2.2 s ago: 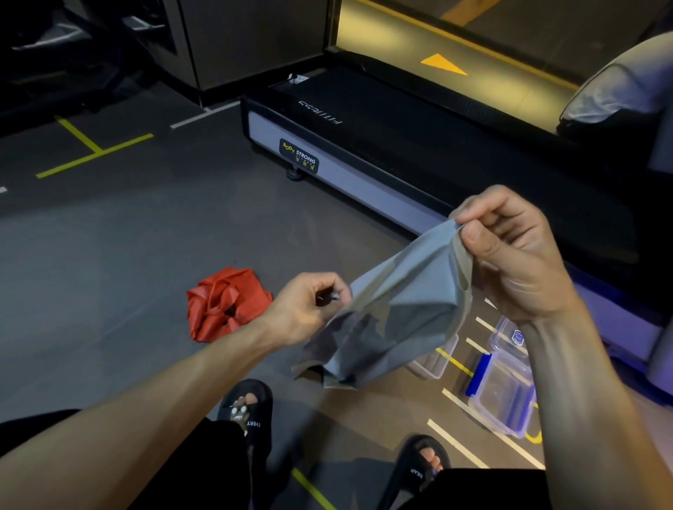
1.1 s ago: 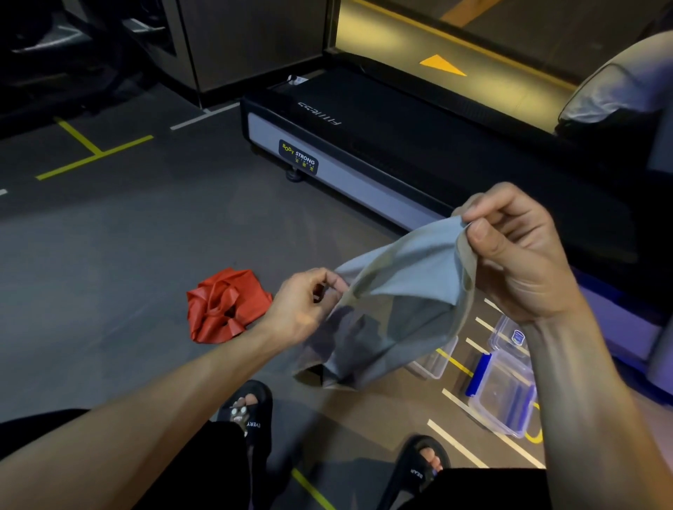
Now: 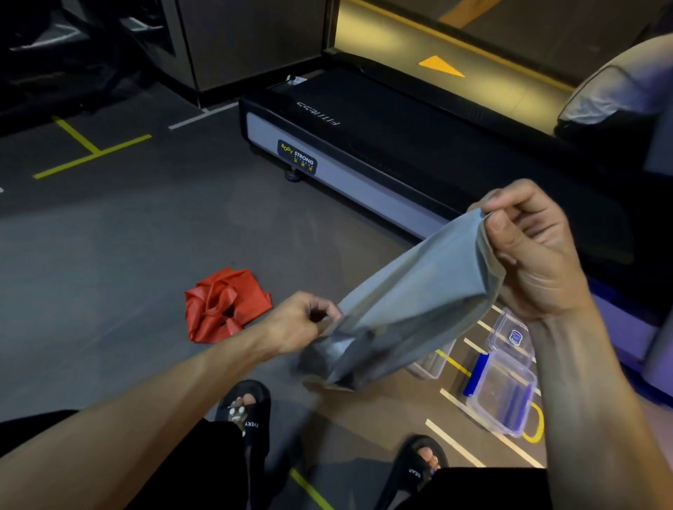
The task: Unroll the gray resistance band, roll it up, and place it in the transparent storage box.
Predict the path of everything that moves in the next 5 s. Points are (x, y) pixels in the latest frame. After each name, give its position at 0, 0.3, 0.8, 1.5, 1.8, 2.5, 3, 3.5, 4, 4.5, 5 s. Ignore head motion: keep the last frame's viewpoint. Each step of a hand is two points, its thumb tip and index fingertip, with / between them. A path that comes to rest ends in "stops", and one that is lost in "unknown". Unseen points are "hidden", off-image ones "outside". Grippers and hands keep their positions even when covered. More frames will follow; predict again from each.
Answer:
gray resistance band: (410, 303) (404, 305) (407, 305) (428, 286) (421, 283) (389, 274) (393, 270) (389, 269) (386, 276) (390, 277) (392, 280)
left hand: (339, 328)/(343, 330) (334, 352)/(348, 325) (339, 366)/(348, 335) (334, 296)/(312, 318) (319, 273)/(306, 301) (299, 268)/(294, 252) (292, 247)/(288, 249) (293, 256)/(287, 248) (292, 256)/(295, 242) (297, 267)/(291, 258) (302, 262)/(297, 255)
right hand: (496, 210)/(491, 207) (497, 212)/(491, 210) (493, 220)/(486, 215) (516, 244)/(505, 238) (498, 252)/(500, 249) (459, 288)/(454, 286) (468, 278)/(464, 272) stops

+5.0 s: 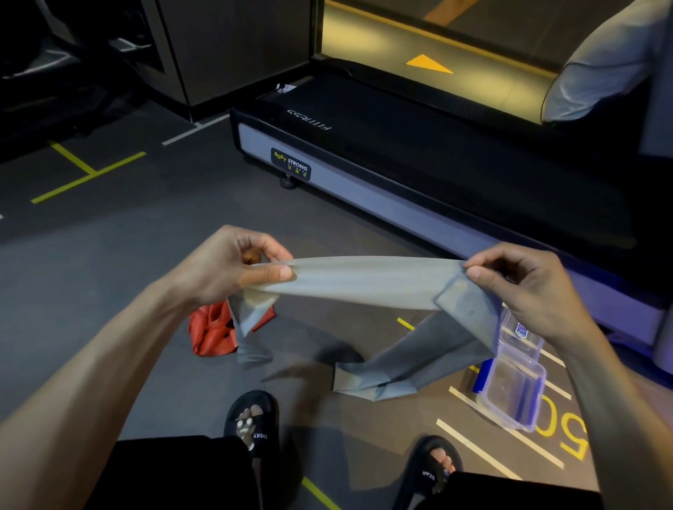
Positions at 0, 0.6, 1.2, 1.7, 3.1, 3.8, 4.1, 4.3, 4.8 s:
gray resistance band: (389, 282) (390, 283) (406, 283) (409, 281) (402, 278) (406, 282) (405, 284) (404, 274) (400, 265)
left hand: (296, 270)/(293, 263) (291, 276)/(286, 270) (297, 287)/(287, 278) (297, 301)/(292, 293) (294, 270)/(294, 279) (322, 316)/(318, 318) (330, 326)/(324, 328) (322, 308)/(314, 309) (306, 278)/(300, 276)
right hand: (471, 276)/(466, 267) (471, 273)/(465, 266) (475, 270)/(471, 263) (478, 268)/(471, 262) (472, 266)/(466, 259) (482, 254)/(479, 245) (483, 253)/(479, 244) (479, 254)/(476, 245) (474, 257)/(471, 247)

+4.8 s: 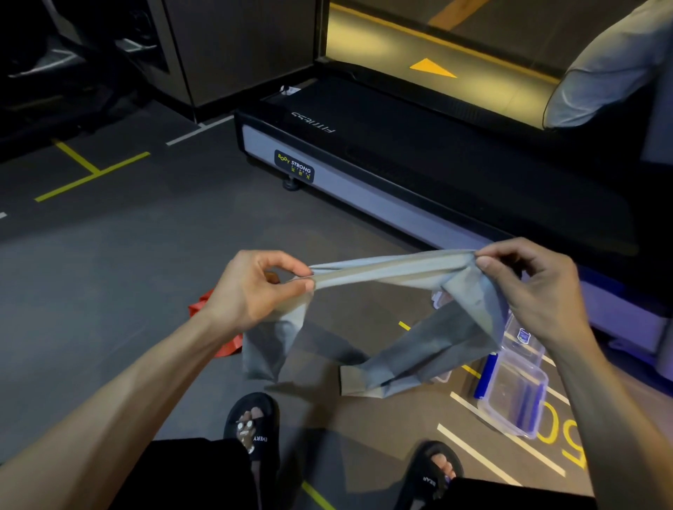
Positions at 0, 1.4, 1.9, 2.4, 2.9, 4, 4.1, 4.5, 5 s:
gray resistance band: (405, 270) (398, 281) (393, 280) (395, 281) (395, 282) (386, 286) (386, 287) (386, 288) (386, 280)
left hand: (311, 282)/(305, 279) (291, 300)/(285, 292) (302, 304)/(299, 287) (306, 298)/(294, 290) (304, 295)/(287, 297) (303, 285)/(298, 276) (303, 282)/(298, 279) (301, 282)/(296, 284) (300, 267)/(293, 265)
right hand: (479, 263)/(476, 253) (456, 273)/(450, 268) (461, 269)/(455, 266) (462, 270)/(458, 265) (461, 273)/(456, 270) (469, 275)/(464, 271) stops

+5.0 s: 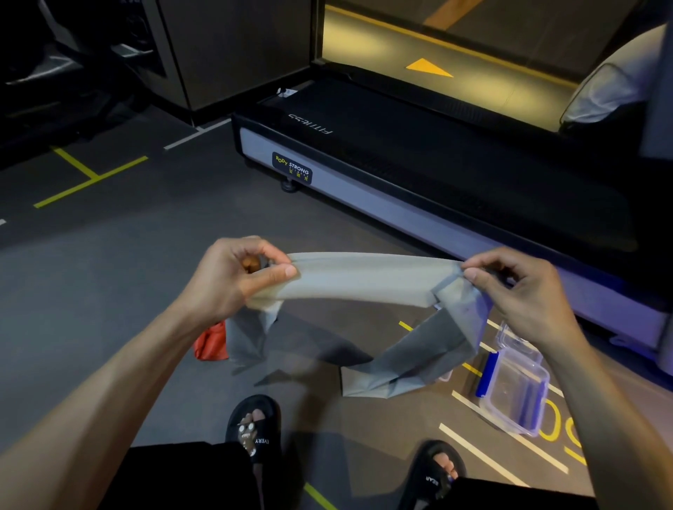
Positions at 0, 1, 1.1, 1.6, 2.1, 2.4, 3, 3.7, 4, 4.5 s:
gray resistance band: (384, 280) (386, 283) (386, 285) (353, 310) (330, 340) (335, 333) (317, 360) (356, 335) (374, 346) (370, 343)
left hand: (297, 269)/(291, 267) (295, 266)/(293, 268) (298, 269)/(295, 272) (324, 290)/(318, 296) (346, 282)/(342, 284) (351, 271)/(347, 273) (326, 304)/(321, 301) (358, 297)/(356, 293) (340, 320)/(367, 317) (337, 311)/(339, 317)
right hand: (467, 274)/(462, 269) (467, 277)/(463, 272) (467, 277)/(462, 273) (452, 286)/(449, 290) (364, 296)/(363, 295) (358, 298)/(354, 298) (328, 324)/(327, 324) (375, 289)/(374, 290) (383, 305)/(382, 308) (385, 307)/(383, 310)

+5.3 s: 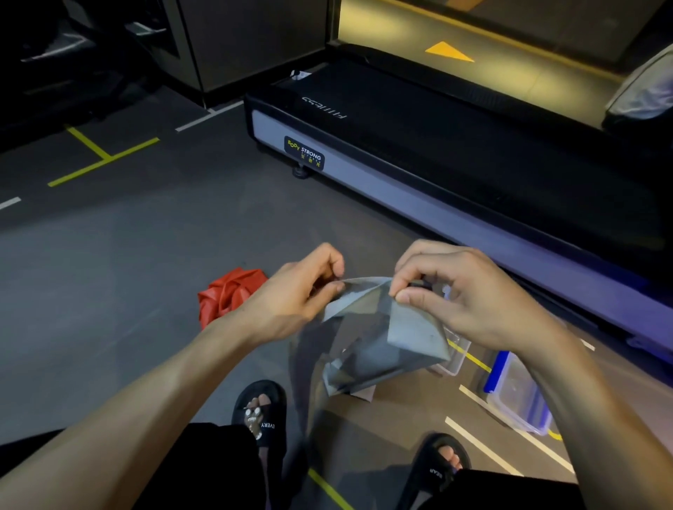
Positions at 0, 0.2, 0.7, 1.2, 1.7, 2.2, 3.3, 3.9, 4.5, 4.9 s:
gray resistance band: (384, 336) (381, 338) (392, 327) (394, 328) (399, 322) (394, 314) (402, 300) (410, 302) (420, 303) (424, 301)
left hand: (344, 285)/(338, 278) (348, 317)/(342, 299) (343, 295)/(333, 298) (373, 336)/(382, 291) (359, 307)/(375, 275) (360, 314)/(366, 288) (369, 326)/(371, 276) (363, 325)/(365, 308) (331, 327)/(349, 321) (319, 335)/(345, 322)
right hand: (398, 295)/(395, 298) (413, 281)/(411, 283) (423, 265)/(421, 264) (411, 269)/(408, 269) (427, 252)/(424, 250) (423, 245)/(420, 243) (446, 217)/(445, 210) (475, 208)/(476, 200) (493, 227)/(491, 219) (498, 234)/(494, 228)

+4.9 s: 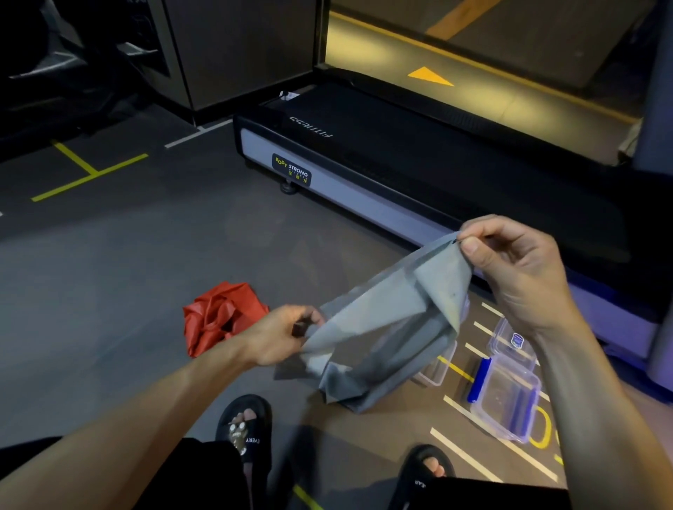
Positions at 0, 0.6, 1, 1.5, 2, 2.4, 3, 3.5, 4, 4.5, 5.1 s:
gray resistance band: (400, 310) (394, 319) (394, 316) (408, 290) (384, 290) (384, 289) (383, 297) (384, 297) (383, 297) (368, 334) (320, 347)
left hand: (302, 345)/(327, 332) (321, 378)/(335, 358) (338, 355)/(381, 345) (329, 301)/(319, 311) (299, 283)/(304, 281) (302, 279)/(298, 264) (297, 282)/(295, 283) (297, 285)/(295, 281) (299, 283)/(300, 280) (304, 293)/(299, 293) (329, 302)/(329, 304)
right hand: (462, 246)/(458, 241) (444, 238)/(439, 233) (430, 238)/(423, 233) (473, 252)/(471, 247) (467, 287)/(461, 282) (469, 289)/(462, 284) (465, 293)/(459, 290) (463, 294)/(459, 292) (465, 297)/(460, 294) (470, 295)/(467, 295) (336, 312)/(334, 310)

